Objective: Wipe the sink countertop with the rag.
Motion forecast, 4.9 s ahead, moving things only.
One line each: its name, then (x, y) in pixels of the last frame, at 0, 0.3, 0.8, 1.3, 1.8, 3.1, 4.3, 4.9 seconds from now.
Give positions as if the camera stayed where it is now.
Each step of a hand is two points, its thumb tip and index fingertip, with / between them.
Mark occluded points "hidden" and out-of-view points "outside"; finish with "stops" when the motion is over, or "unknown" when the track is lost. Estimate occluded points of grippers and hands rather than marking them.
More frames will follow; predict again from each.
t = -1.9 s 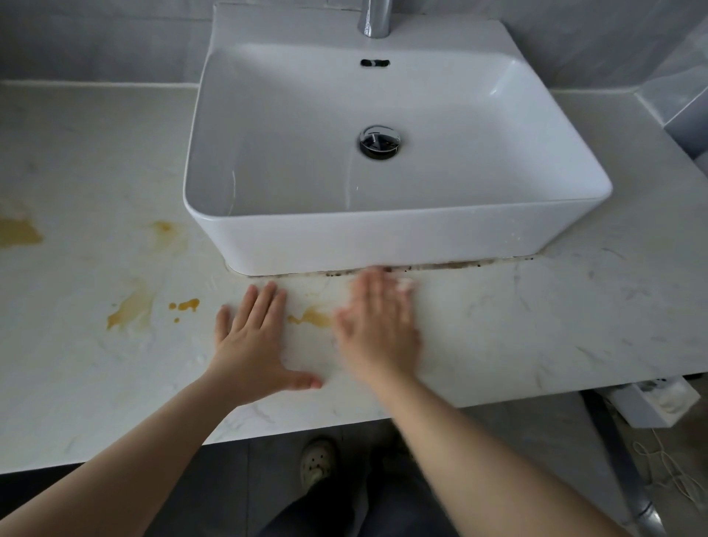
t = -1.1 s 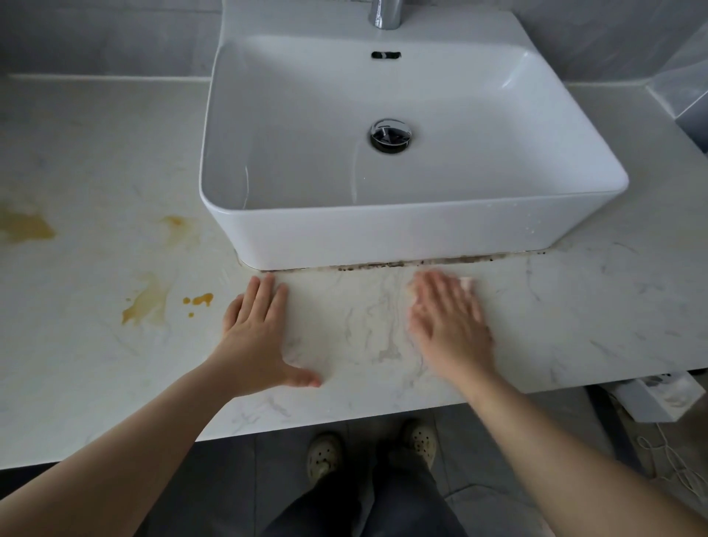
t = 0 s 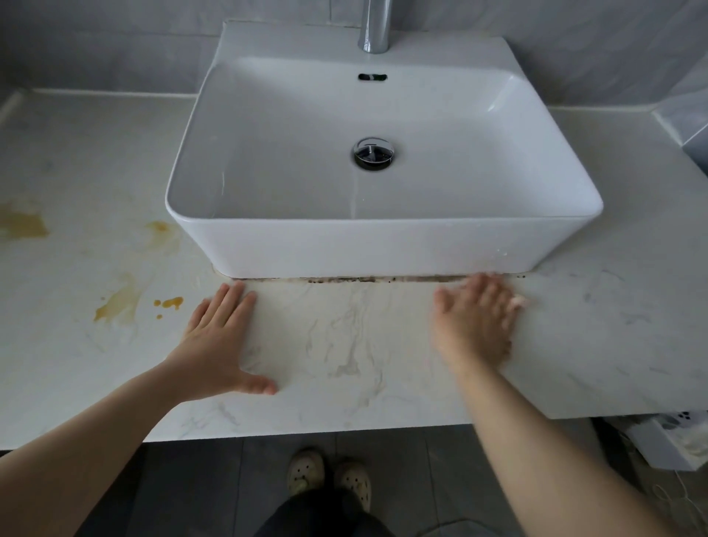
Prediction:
pink patterned rag: (485, 312) (343, 335) (247, 352) (178, 345) (163, 343) (121, 325) (194, 285) (221, 358)
left hand: (281, 391)/(255, 283) (276, 389)/(251, 280) (160, 372)/(124, 285) (76, 376)/(47, 292) (63, 376)/(52, 297) (16, 346)/(52, 318) outside outside
right hand: (438, 291)/(477, 275) (309, 347)/(316, 301) (206, 360)/(242, 318) (130, 366)/(173, 323) (128, 362)/(174, 321) (67, 351)/(96, 314) (155, 298)/(170, 275) (180, 362)/(199, 325)

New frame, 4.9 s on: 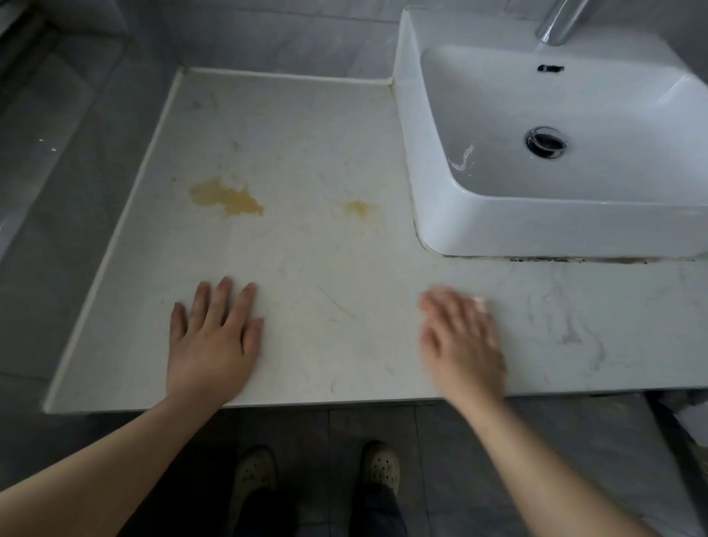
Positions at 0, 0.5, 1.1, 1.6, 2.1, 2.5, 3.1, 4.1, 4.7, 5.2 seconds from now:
pink patterned rag: (461, 327) (367, 316) (257, 292) (148, 328) (213, 299) (360, 245) (394, 202) (312, 250) (310, 211) (274, 179)
left hand: (253, 313)/(244, 276) (245, 324)/(242, 287) (151, 370)/(119, 349) (114, 379)/(98, 338) (134, 358)/(131, 356) (204, 285)/(176, 253) (208, 263)/(166, 235) (206, 262)/(167, 232) (187, 276)/(162, 258) (189, 281)/(151, 262)
right hand: (424, 329)/(420, 297) (345, 317)/(344, 287) (211, 329)/(201, 301) (102, 362)/(76, 324) (191, 306)/(176, 271) (339, 248)/(345, 224) (371, 191)/(392, 168) (289, 249)/(284, 229) (281, 209)/(282, 188) (243, 183)/(245, 164)

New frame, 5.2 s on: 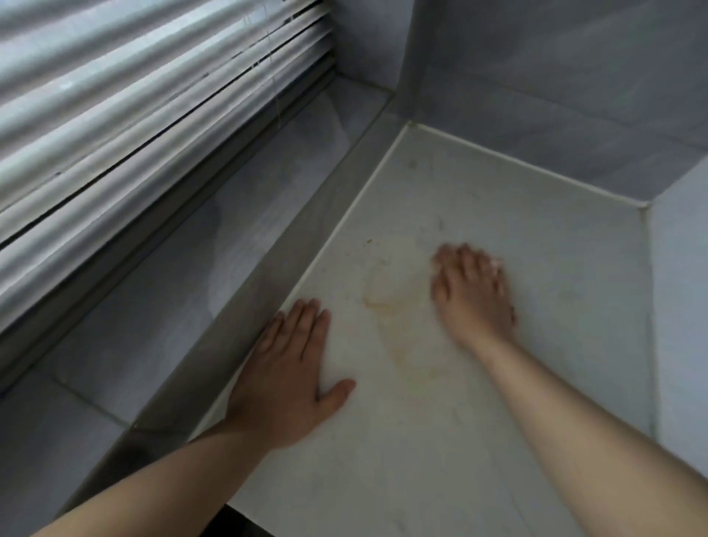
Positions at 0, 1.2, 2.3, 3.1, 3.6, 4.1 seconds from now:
pink patterned rag: (473, 281) (374, 321) (466, 437) (531, 488) (556, 506) outside
left hand: (349, 370)/(315, 320) (300, 361)/(295, 323) (338, 375)/(332, 311) (372, 430)/(366, 355) (384, 440)/(384, 365) (535, 515)/(528, 429)
right hand: (440, 275)/(443, 248) (347, 348)/(326, 328) (442, 446)/(427, 398) (470, 482)/(465, 428) (515, 511)/(505, 455) outside/(607, 499)

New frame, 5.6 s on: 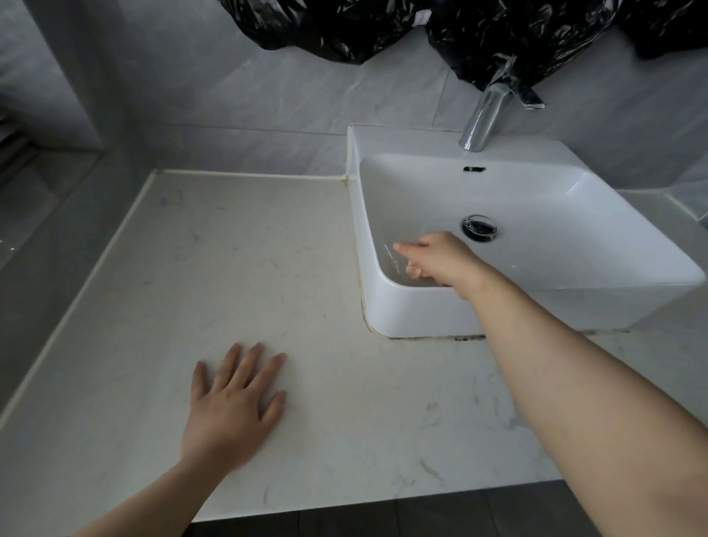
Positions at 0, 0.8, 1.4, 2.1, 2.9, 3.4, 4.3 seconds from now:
pink patterned rag: (423, 269) (437, 241) (404, 246) (335, 376) (394, 368) (381, 387) (394, 416)
left hand: (276, 393)/(274, 362) (277, 389)/(274, 354) (278, 388)/(278, 344) (238, 399)/(238, 345) stops
right hand: (393, 244)/(404, 262) (430, 219)/(429, 239) (382, 214)/(399, 221) (339, 356)/(343, 357) (370, 378)/(376, 356) (350, 381)/(344, 346) (341, 406)/(355, 367)

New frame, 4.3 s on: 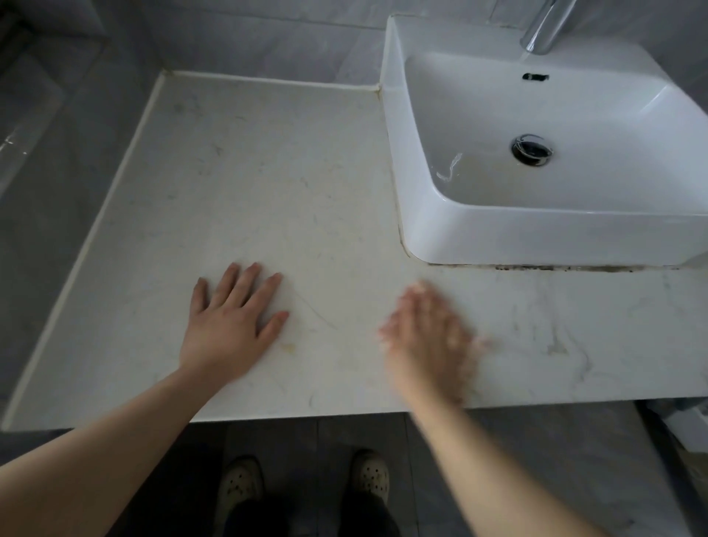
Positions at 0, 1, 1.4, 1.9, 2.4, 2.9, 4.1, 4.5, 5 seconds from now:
pink patterned rag: (434, 338) (285, 311) (230, 248) (270, 256) (365, 209) (347, 192) (297, 185) (297, 119) (336, 118)
left hand: (279, 310)/(273, 268) (130, 375)/(109, 332) (123, 368)/(91, 344) (139, 368)/(120, 332) (190, 302)/(162, 252) (196, 262)/(178, 254) (197, 198)/(167, 189) (199, 202)/(170, 189) (202, 207)/(172, 191)
right hand: (381, 326)/(394, 290) (231, 328)/(244, 291) (168, 255)/(176, 222) (225, 254)/(224, 227) (331, 200)/(335, 182) (315, 179)/(316, 163) (267, 188)/(268, 176) (264, 106)/(281, 91) (299, 102)/(322, 90)

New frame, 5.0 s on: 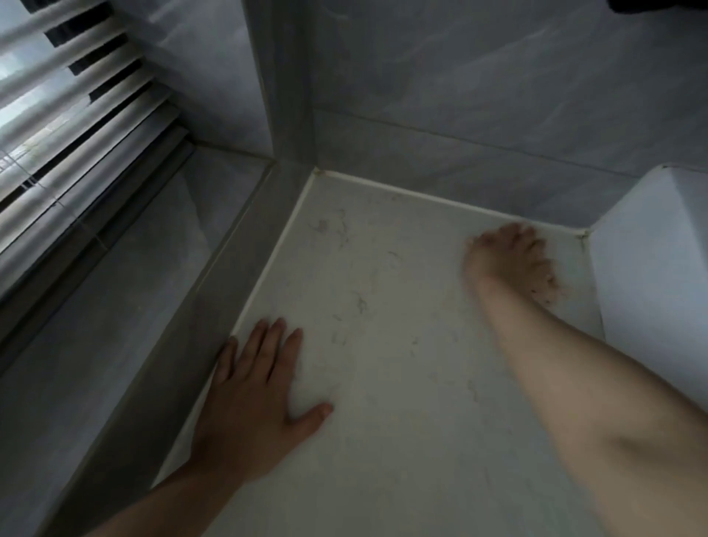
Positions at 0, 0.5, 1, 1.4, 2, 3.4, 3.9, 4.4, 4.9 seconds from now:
pink patterned rag: (515, 266) (349, 208) (512, 246) (351, 223) (323, 258) (358, 418) (289, 327) (561, 405) (488, 462)
left hand: (326, 397)/(292, 341) (322, 401)/(293, 337) (326, 392)/(290, 339) (324, 388)/(277, 334) (320, 393)/(272, 339) (273, 448)/(246, 397) (224, 454)/(208, 402) (245, 452)/(229, 405) (245, 504)/(225, 441)
right hand: (470, 236)/(501, 222) (314, 199)/(321, 174) (484, 236)/(494, 215) (317, 215)/(333, 183) (281, 268)/(283, 231) (312, 424)/(311, 361) (237, 333)/(251, 286) (498, 379)/(526, 343) (429, 454)/(442, 391)

